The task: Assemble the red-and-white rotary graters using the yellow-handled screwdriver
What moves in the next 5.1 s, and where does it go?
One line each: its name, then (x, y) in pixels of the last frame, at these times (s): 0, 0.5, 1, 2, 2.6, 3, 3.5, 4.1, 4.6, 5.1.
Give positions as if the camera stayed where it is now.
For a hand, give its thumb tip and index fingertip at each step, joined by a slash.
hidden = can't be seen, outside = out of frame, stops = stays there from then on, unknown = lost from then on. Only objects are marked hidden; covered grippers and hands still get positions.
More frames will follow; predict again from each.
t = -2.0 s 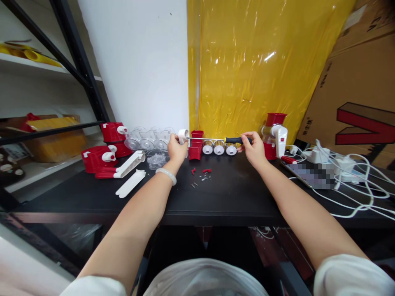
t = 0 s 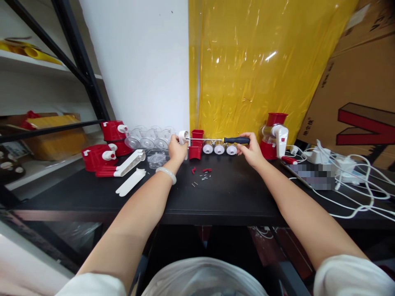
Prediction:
right hand: (236, 145)/(242, 138) (236, 141)/(240, 144) (235, 144)/(240, 140) (237, 143)/(240, 140) (236, 141)/(240, 147) (235, 144)/(240, 141) (236, 141)/(240, 147) (235, 142)/(240, 142) (237, 140)/(241, 148) (236, 144)/(241, 140)

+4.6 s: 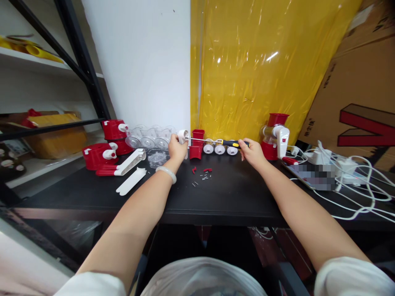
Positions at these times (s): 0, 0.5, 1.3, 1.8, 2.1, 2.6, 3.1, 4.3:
right hand: (238, 140)/(242, 149) (237, 144)/(242, 140) (238, 141)/(241, 146) (239, 143)/(245, 141) (239, 140)/(245, 142) (241, 138)/(244, 144) stops

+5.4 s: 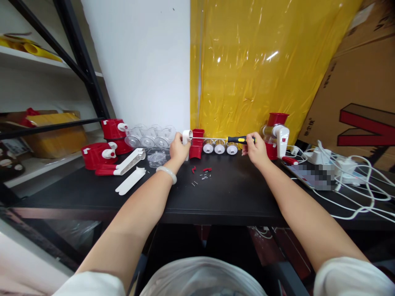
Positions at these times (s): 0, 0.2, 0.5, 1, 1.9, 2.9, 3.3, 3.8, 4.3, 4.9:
left hand: (189, 143)/(184, 140) (189, 142)/(185, 140) (191, 142)/(187, 140) (194, 146)/(191, 143) stops
right hand: (247, 135)/(248, 140) (249, 135)/(249, 136) (250, 132)/(250, 135) (256, 131)/(250, 140) (247, 135)/(248, 141) (246, 136)/(249, 145) stops

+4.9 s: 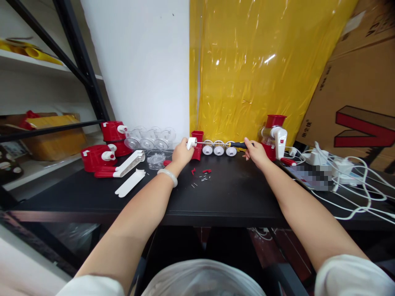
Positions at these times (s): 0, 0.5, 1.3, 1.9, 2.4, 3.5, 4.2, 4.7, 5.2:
right hand: (243, 139)/(246, 147) (243, 143)/(247, 142) (244, 139)/(246, 148) (241, 141)/(245, 142) (244, 139)/(246, 150) (241, 140)/(245, 144) (241, 141)/(243, 150) (237, 148)/(242, 144) (240, 142)/(242, 150)

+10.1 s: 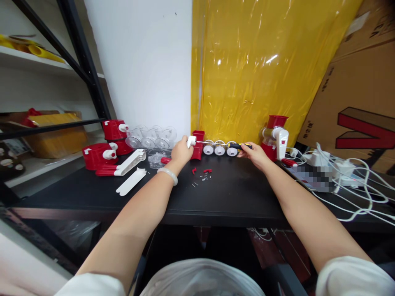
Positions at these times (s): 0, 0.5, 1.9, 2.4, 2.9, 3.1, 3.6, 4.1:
yellow-and-black screwdriver: (230, 145) (230, 144) (229, 146) (232, 146) (231, 143) (229, 146) (229, 153) (229, 156)
right hand: (240, 145)/(242, 148) (240, 145)/(245, 142) (239, 148)/(241, 147) (243, 141)/(243, 152) (240, 142)/(244, 141) (233, 153)/(239, 148) (230, 159)/(233, 158) (229, 163)/(232, 166)

